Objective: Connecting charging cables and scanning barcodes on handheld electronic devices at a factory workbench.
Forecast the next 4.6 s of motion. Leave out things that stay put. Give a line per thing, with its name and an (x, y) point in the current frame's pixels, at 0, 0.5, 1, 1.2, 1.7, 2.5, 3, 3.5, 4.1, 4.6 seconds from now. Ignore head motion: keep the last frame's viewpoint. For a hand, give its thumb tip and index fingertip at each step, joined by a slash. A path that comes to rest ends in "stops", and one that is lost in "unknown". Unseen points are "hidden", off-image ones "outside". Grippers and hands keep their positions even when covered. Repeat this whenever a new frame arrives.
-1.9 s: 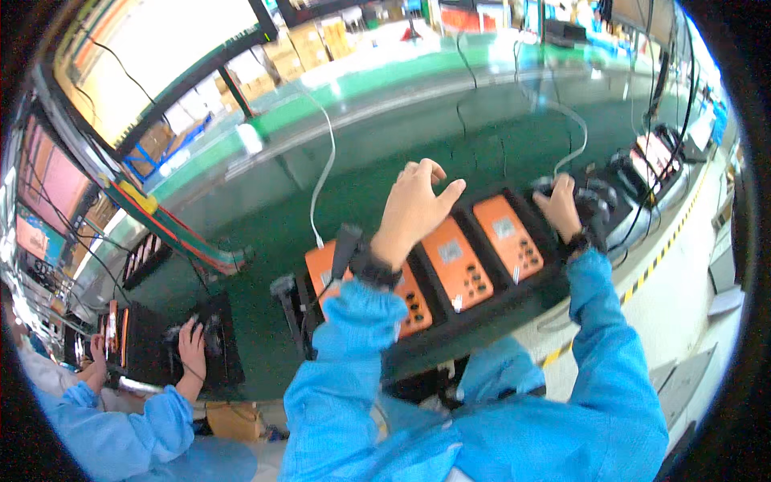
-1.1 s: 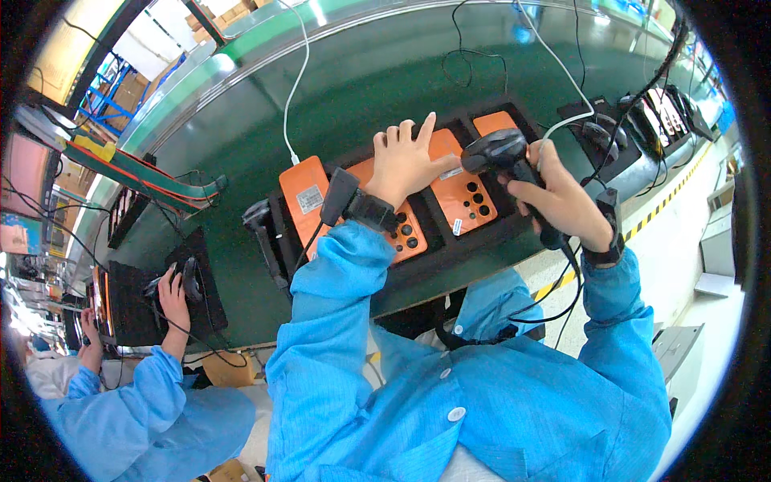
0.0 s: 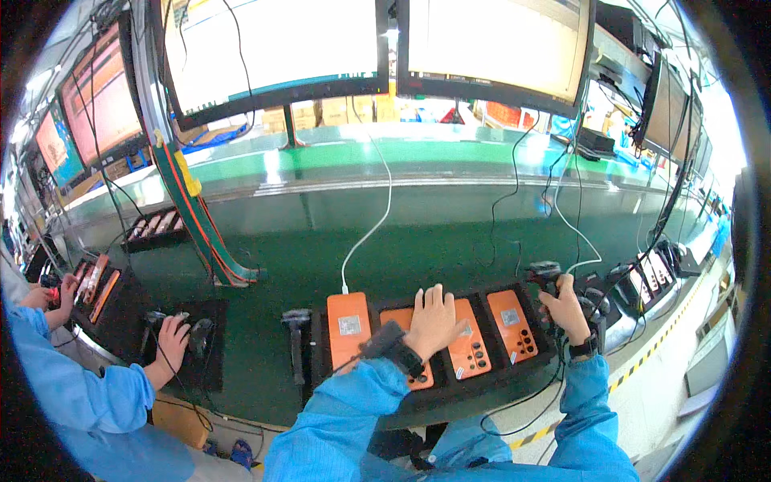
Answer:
black handheld barcode scanner: (296, 340) (296, 340) (296, 340) (296, 340) (296, 340) (296, 340) (296, 340) (296, 335) (381, 348) (381, 359)
orange smartphone: (466, 340) (466, 340) (469, 334) (487, 337) (495, 345) (461, 329) (460, 319) stops
orange smartphone: (349, 329) (349, 329) (349, 329) (349, 329) (349, 329) (349, 329) (351, 336) (348, 352) stops
white charging cable: (583, 239) (583, 239) (570, 251) (567, 252) (570, 266) (505, 239) stops
white charging cable: (388, 207) (388, 207) (388, 207) (388, 207) (388, 207) (388, 207) (393, 203) (387, 228) (418, 234) (422, 219)
left hand: (466, 321)/(447, 292) (459, 314)/(446, 300) (463, 304)/(449, 292) (482, 312)/(475, 290) (496, 334)/(492, 317) (417, 362)/(410, 341) (329, 373)/(329, 366) (307, 328)/(306, 337) (396, 359)/(394, 365) (392, 352)/(389, 363)
right hand: (540, 297)/(554, 286) (563, 289)/(565, 288) (535, 306)/(528, 306) (521, 308)/(513, 305) (506, 305)/(500, 307) (430, 283)/(439, 263) (337, 274)/(342, 283) (377, 297)/(386, 287) (411, 330)/(413, 292) (406, 336)/(417, 309)

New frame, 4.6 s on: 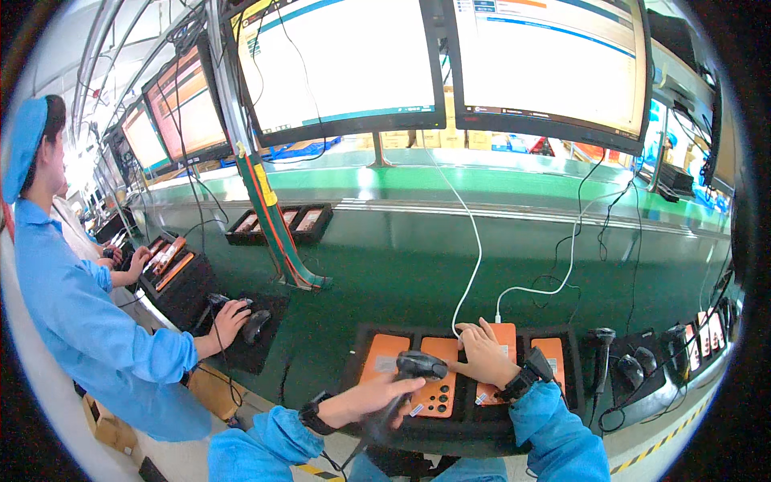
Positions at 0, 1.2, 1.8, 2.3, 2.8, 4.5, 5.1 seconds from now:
black handheld barcode scanner: (407, 381) (336, 338) (338, 347) stops
orange smartphone: (436, 378) (436, 378) (436, 378) (444, 374) (444, 380) (444, 360) (444, 360)
white charging cable: (478, 255) (481, 252) (493, 252) (489, 276) (512, 299) (482, 246) (482, 246)
black foam tray of orange phones: (279, 224) (279, 224) (279, 224) (279, 224) (279, 224) (340, 223) (358, 234)
orange smartphone: (310, 221) (310, 221) (310, 221) (310, 221) (310, 221) (371, 220) hidden
orange smartphone: (246, 223) (246, 223) (246, 223) (246, 223) hidden (294, 221) hidden
left hand: (420, 378)/(416, 388) (349, 335)/(345, 343) (405, 367)/(397, 353) (441, 370)/(429, 346) (444, 378)/(439, 357) (380, 240)/(376, 213) (364, 234)/(351, 235)
right hand: (444, 366)/(463, 343) (454, 369)/(466, 333) (446, 372)/(469, 360) (465, 385)/(474, 379) (481, 376)/(478, 370) (454, 419)/(459, 404) (395, 396)/(403, 378)

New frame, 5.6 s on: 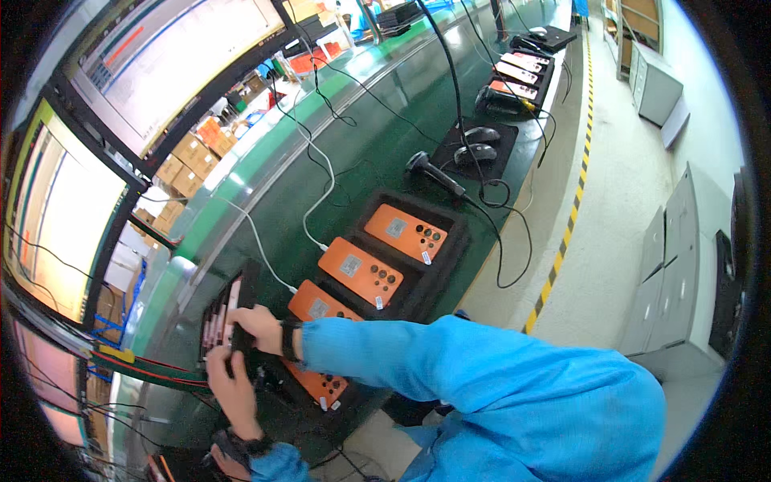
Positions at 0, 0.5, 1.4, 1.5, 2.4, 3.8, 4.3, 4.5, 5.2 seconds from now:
black foam tray of orange phones: (227, 316) (266, 328) (604, 262) (623, 237) (560, 67) (531, 68) stops
orange smartphone: hidden (289, 327) (675, 207) (686, 185) (585, 45) (540, 53) stops
orange smartphone: hidden (191, 331) (510, 298) (526, 269) (529, 106) (520, 135) stops
white charging cable: hidden hidden (486, 49) (486, 49) (486, 49) (420, 50) (435, 46) (448, 52) (408, 59)
white charging cable: hidden hidden hidden (488, 46) (488, 46) (509, 48) (527, 43) (534, 39) (534, 39)
left hand: (234, 358)/(230, 359) (230, 419)/(246, 384) (516, 306)/(509, 311) (536, 265)/(528, 277) (544, 118)/(538, 129) (492, 89)/(492, 96) (501, 81)/(499, 85) (506, 87)/(505, 92) (537, 71)/(511, 65)
right hand: (224, 317)/(225, 319) (352, 319)/(323, 301) (688, 261)/(669, 248) (701, 237)/(682, 229) (596, 62)/(590, 63) (497, 78)/(499, 79) (513, 66)/(515, 69) (520, 53)/(521, 58) (546, 64)/(544, 60)

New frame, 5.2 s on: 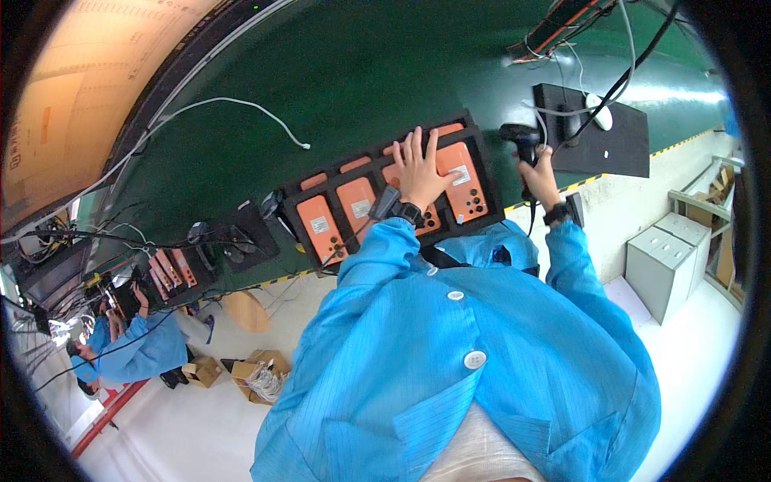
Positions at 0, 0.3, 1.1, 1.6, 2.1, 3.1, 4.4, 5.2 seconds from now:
orange smartphone: (461, 182) (461, 182) (461, 182) (467, 177) (483, 195) (470, 183) (463, 162) (463, 162)
white charging cable: (217, 100) (217, 100) (217, 100) (217, 100) (217, 100) (217, 100) (300, 113) (271, 138)
white charging cable: (584, 111) (584, 111) (584, 111) (541, 94) (567, 150) (549, 109) (498, 66) (498, 66)
black handheld barcode scanner: (524, 147) (497, 193) (499, 131) (497, 123) stops
black barcode scanner with yellow tape: (278, 213) (278, 213) (278, 213) (278, 213) (278, 213) (278, 213) (292, 244) (317, 245)
left hand: (462, 173)/(434, 131) (465, 176)/(435, 133) (454, 198)/(436, 178) (469, 171)/(462, 158) (479, 179)/(480, 166) (389, 184)/(386, 174) (314, 243)/(316, 244) (337, 247)/(338, 256)
right hand: (520, 162)/(534, 151) (496, 213)/(510, 194) (491, 146)/(508, 136) (489, 144)/(490, 143) (480, 158)/(476, 156) (470, 151)/(464, 131) (340, 215)/(339, 194) (338, 196)/(333, 190)

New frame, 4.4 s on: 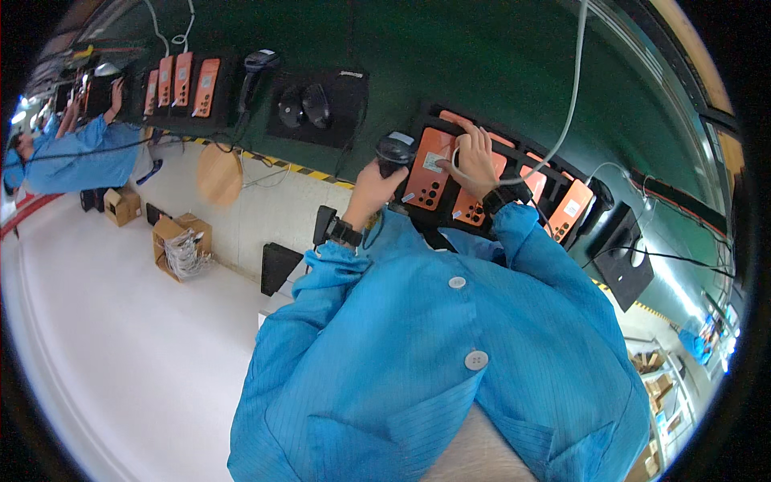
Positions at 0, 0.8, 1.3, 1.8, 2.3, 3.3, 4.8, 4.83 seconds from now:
orange smartphone: (429, 169) (429, 169) (429, 169) (429, 169) (429, 169) (438, 196) (435, 148) (436, 147)
white charging cable: (573, 96) (498, 65) (495, 70) (522, 15) outside (586, 90) (562, 15) (562, 15)
black barcode scanner with yellow tape: (393, 157) (419, 180) (419, 185) (380, 120) (393, 130) stops
left hand: (405, 170)/(396, 169) (426, 191)/(413, 198) (425, 193)/(409, 203) (392, 129)/(377, 126) (407, 161)/(396, 146) (447, 194)/(438, 180) (395, 184)/(385, 169) (394, 184)/(384, 168)
right hand: (442, 162)/(461, 147) (454, 146)/(457, 138) (441, 154)/(457, 139) (430, 174)/(436, 173) (420, 163)/(427, 156) (446, 185)/(441, 179) (554, 233)/(559, 231) (554, 233)/(559, 230)

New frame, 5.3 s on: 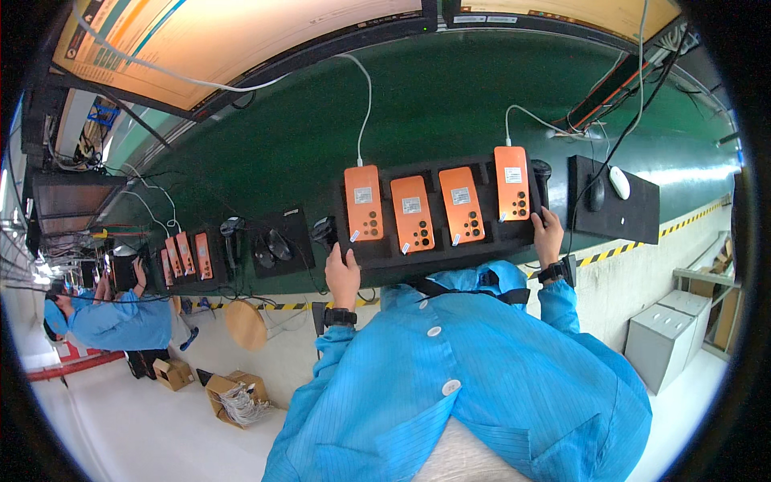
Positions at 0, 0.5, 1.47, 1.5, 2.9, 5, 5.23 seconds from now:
white charging cable: (170, 201) (170, 201) (170, 201) (170, 201) (170, 201) (188, 219) (181, 214)
black foam tray of orange phones: (436, 212) (437, 214) (435, 218) (436, 218) (322, 258) stops
orange smartphone: (512, 183) (510, 190) (506, 204) (506, 204) (506, 204) (506, 204) hidden
left hand: (348, 252)/(337, 244) (356, 253)/(345, 248) (366, 259)/(356, 255) (368, 257)/(357, 254) (289, 365)/(295, 363) (179, 232)/(184, 231) (178, 223)/(182, 224)
right hand: (534, 216)/(542, 208) (527, 219)/(532, 213) (532, 222)/(535, 219) (531, 220)/(534, 220) (268, 352)/(272, 340) (194, 215)/(203, 213) (191, 208)/(199, 208)

